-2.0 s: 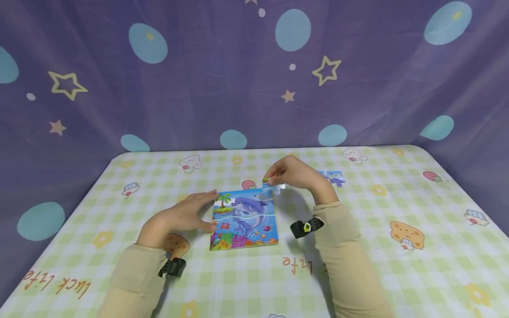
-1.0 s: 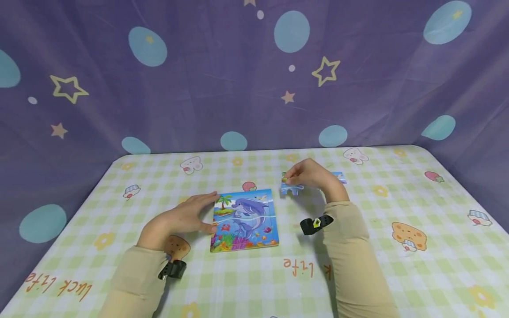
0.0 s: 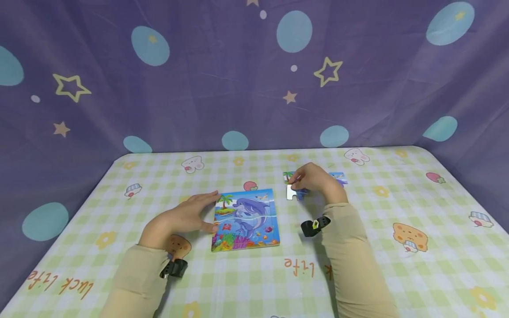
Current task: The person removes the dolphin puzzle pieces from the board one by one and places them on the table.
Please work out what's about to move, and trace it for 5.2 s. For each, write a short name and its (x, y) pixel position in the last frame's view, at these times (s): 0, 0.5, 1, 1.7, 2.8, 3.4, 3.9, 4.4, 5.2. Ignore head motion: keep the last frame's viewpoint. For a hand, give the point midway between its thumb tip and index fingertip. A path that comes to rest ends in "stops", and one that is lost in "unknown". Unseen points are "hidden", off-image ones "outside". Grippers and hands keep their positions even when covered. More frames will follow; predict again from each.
right hand: (285, 185) (276, 182) (257, 185) (238, 199) (235, 211) (236, 211) (236, 212) (234, 209) (236, 208)

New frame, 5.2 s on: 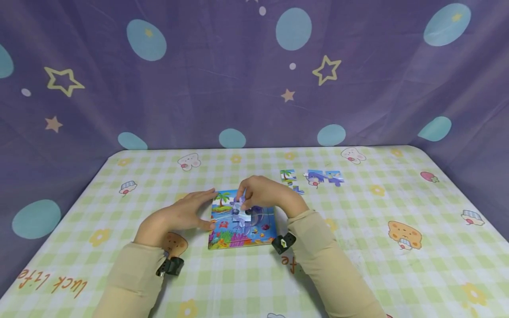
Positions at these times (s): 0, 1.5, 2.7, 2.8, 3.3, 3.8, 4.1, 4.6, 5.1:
puzzle piece with small dolphin: (241, 213) (239, 210) (254, 205) (259, 203) (282, 196) (293, 194) (297, 194) (312, 191) (318, 189)
right hand: (233, 206) (231, 207) (257, 206) (262, 205) (282, 194) (290, 193) (294, 192) (306, 182) (313, 182)

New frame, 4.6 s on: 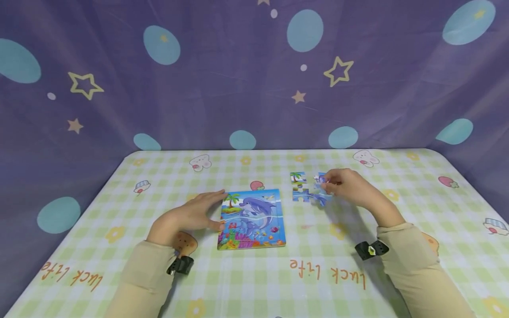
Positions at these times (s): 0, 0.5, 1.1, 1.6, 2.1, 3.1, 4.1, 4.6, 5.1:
right hand: (316, 185) (323, 185) (320, 188) (320, 190) (319, 187) (293, 195) (270, 206) (261, 211) (259, 216)

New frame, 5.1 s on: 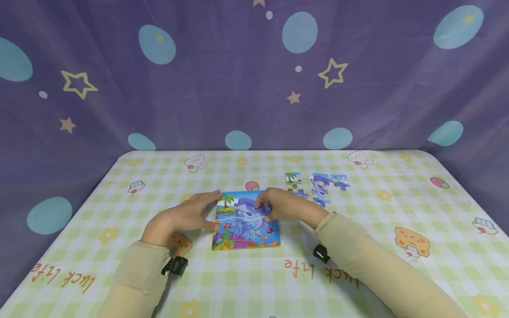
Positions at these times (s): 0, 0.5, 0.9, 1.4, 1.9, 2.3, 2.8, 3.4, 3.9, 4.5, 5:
blue puzzle piece with dolphin back: (265, 212) (265, 211) (263, 211) (264, 209) (278, 207) (298, 203) (320, 200) (338, 194) (343, 194) stops
right hand: (254, 216) (254, 216) (253, 216) (256, 214) (274, 208) (295, 202) (319, 196) (335, 192) (340, 194) (340, 196) (321, 195)

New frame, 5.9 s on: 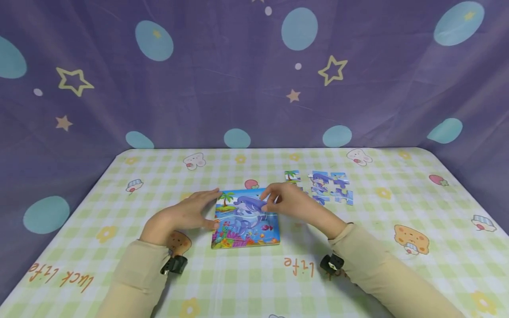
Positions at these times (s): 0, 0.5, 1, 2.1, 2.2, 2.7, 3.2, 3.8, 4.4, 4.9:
puzzle piece with red fish and coral: (224, 232) (224, 232) (223, 231) (225, 231) (225, 230) (224, 231) (224, 229) (223, 227) (220, 220) (225, 218)
right hand: (256, 205) (228, 217) (216, 226) (221, 229) (221, 229) (220, 232) (216, 232) (215, 223) (211, 214) (219, 210)

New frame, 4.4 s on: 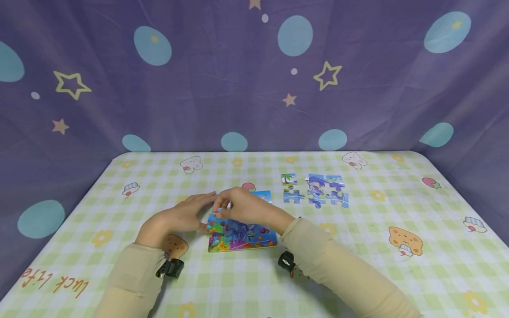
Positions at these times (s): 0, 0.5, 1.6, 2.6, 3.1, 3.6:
puzzle piece with red fish and coral: (217, 223) (222, 220) (280, 210) (294, 213) stops
right hand: (209, 216) (216, 213) (273, 200) (286, 205) (284, 201) (268, 206)

